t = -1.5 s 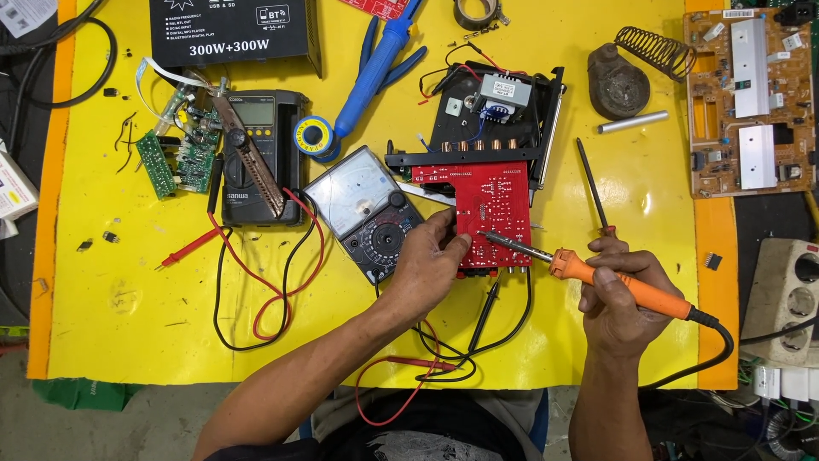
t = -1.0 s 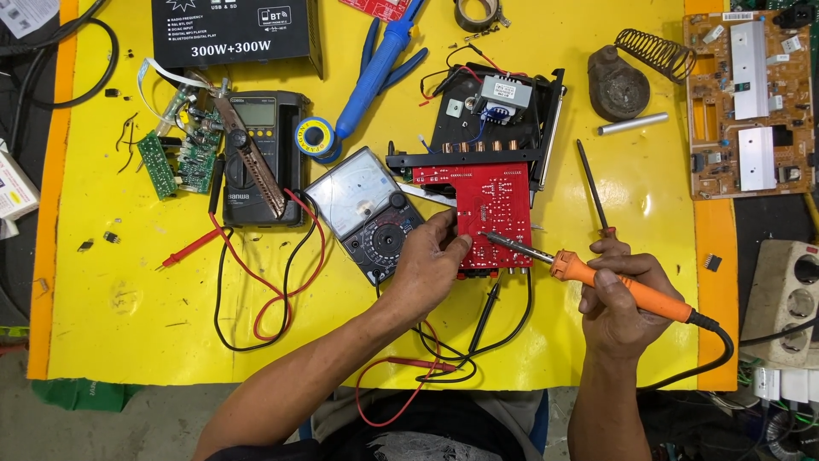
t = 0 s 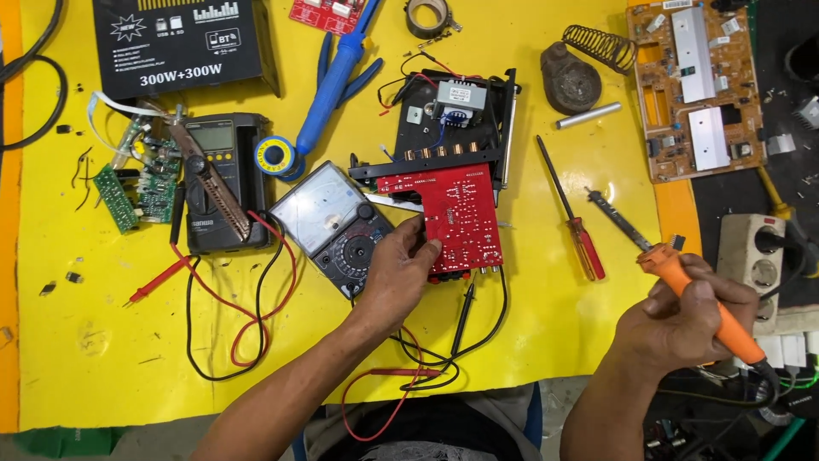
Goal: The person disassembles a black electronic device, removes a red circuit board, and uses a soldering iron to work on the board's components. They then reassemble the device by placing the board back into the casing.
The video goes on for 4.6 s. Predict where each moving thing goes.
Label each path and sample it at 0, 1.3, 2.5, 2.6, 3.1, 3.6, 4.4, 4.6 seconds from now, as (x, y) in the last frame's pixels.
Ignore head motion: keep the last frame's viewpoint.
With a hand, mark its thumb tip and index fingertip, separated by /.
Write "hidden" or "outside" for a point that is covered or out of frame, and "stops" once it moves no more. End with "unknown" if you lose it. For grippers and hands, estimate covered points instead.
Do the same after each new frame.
orange-handled soldering iron: (676, 275) (667, 89) (670, 96) stops
red amplifier circuit board with heatsink and black panel: (457, 214) (457, 212) (457, 212) (457, 212) (457, 213) (457, 213) (452, 156) (455, 128)
left hand: (438, 239)/(440, 214) (439, 239)/(443, 214) (447, 241)/(442, 216) (447, 240)/(440, 215) (443, 248)/(434, 215) (441, 249)/(434, 214) (385, 144)/(410, 144) (421, 148)/(401, 104)
right hand: (697, 287)/(696, 287) (680, 85)/(681, 81) (497, 233)/(495, 227) (498, 234)/(495, 227) (494, 239)/(496, 229) (495, 240)/(496, 228) (491, 171)/(502, 131) (492, 140)/(505, 98)

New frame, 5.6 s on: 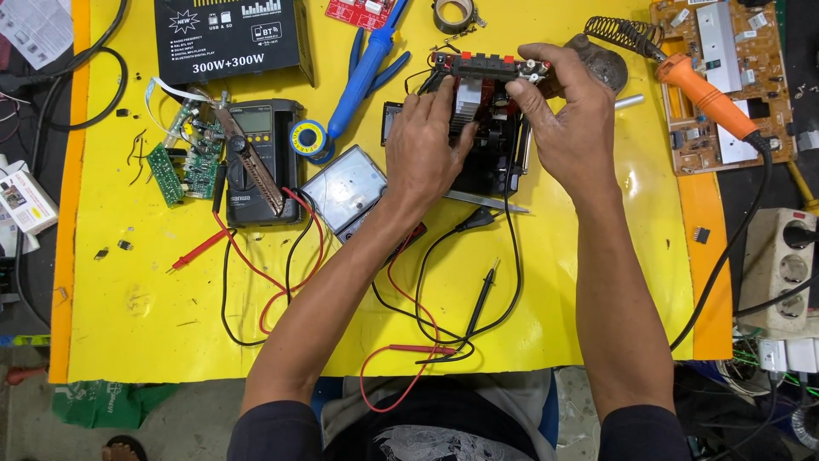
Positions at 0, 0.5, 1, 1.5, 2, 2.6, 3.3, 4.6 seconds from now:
left hand: (472, 123)/(446, 77) (470, 114)/(447, 64) (466, 104)/(451, 66) (466, 102)/(456, 67) (464, 103)/(457, 69) (463, 103)/(456, 68) (463, 102)/(453, 68) (453, 105)/(451, 72)
right hand: (513, 80)/(523, 53) (517, 78)/(524, 75) (521, 63)/(520, 64) (515, 99)/(478, 93) (503, 89)/(474, 69) (507, 74)/(501, 60) (524, 114)/(522, 104) (522, 123)/(516, 117)

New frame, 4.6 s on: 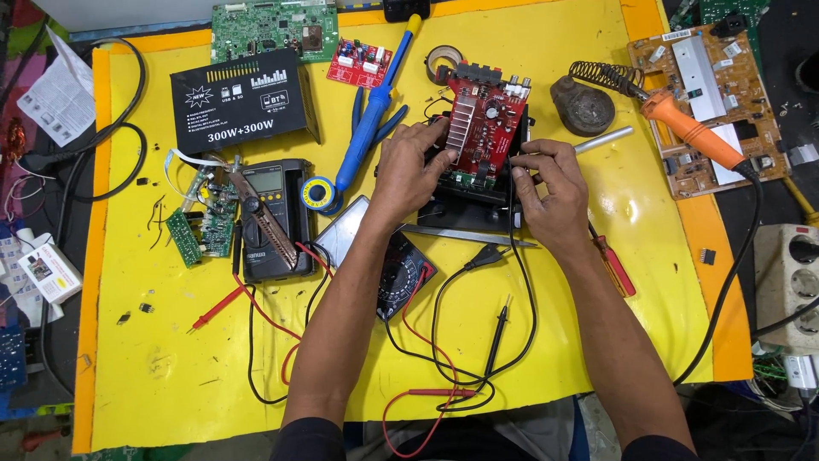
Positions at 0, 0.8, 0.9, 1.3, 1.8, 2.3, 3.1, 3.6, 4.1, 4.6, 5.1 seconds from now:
red amplifier circuit board with heatsink and black panel: (481, 128) (481, 129) (482, 129) (482, 129) (459, 107) (418, 89) (428, 104) (428, 105) (428, 105) (425, 105) (433, 105)
left hand: (452, 152)/(447, 122) (450, 149)/(444, 121) (450, 150)/(445, 121) (452, 151)/(444, 121) (443, 135)/(428, 109) (419, 122)/(407, 120) (440, 132)/(424, 124) (449, 142)/(435, 123) stops
right hand: (519, 166)/(513, 160) (517, 167)/(512, 160) (517, 167)/(512, 161) (516, 169)/(512, 163) (517, 167)/(514, 157) (516, 170)/(516, 155) (468, 150)/(459, 121) (443, 118)/(438, 45) (447, 115)/(447, 67) (439, 106)/(440, 64) (471, 121)/(467, 56)

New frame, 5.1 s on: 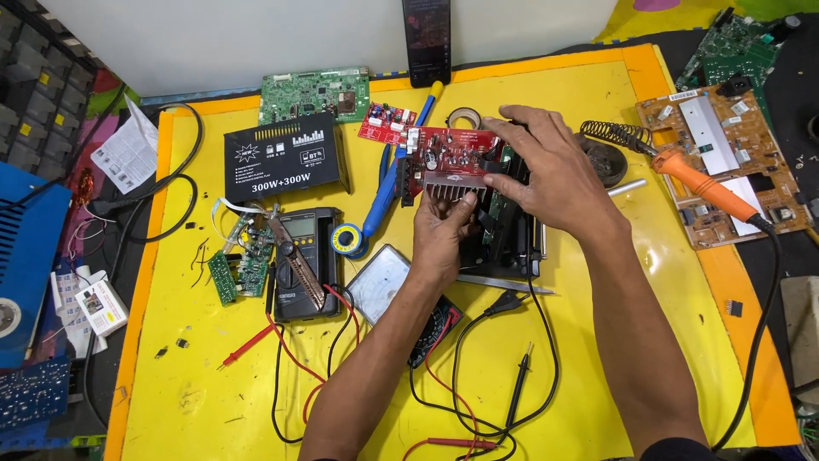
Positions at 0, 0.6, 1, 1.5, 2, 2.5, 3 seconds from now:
red amplifier circuit board with heatsink and black panel: (457, 163) (458, 162) (459, 162) (460, 162) (461, 162) (452, 160) (441, 156)
left hand: (474, 191)/(455, 179) (472, 191)/(455, 178) (473, 192)/(455, 180) (476, 193)/(458, 179) (476, 193)/(458, 179) (462, 193)/(445, 172) (455, 186)/(433, 176)
right hand: (493, 177)/(488, 122) (490, 175)/(485, 127) (492, 177)/(487, 131) (495, 179)/(492, 134) (497, 180)/(494, 135) (505, 170)/(542, 98) (499, 166)/(504, 164)

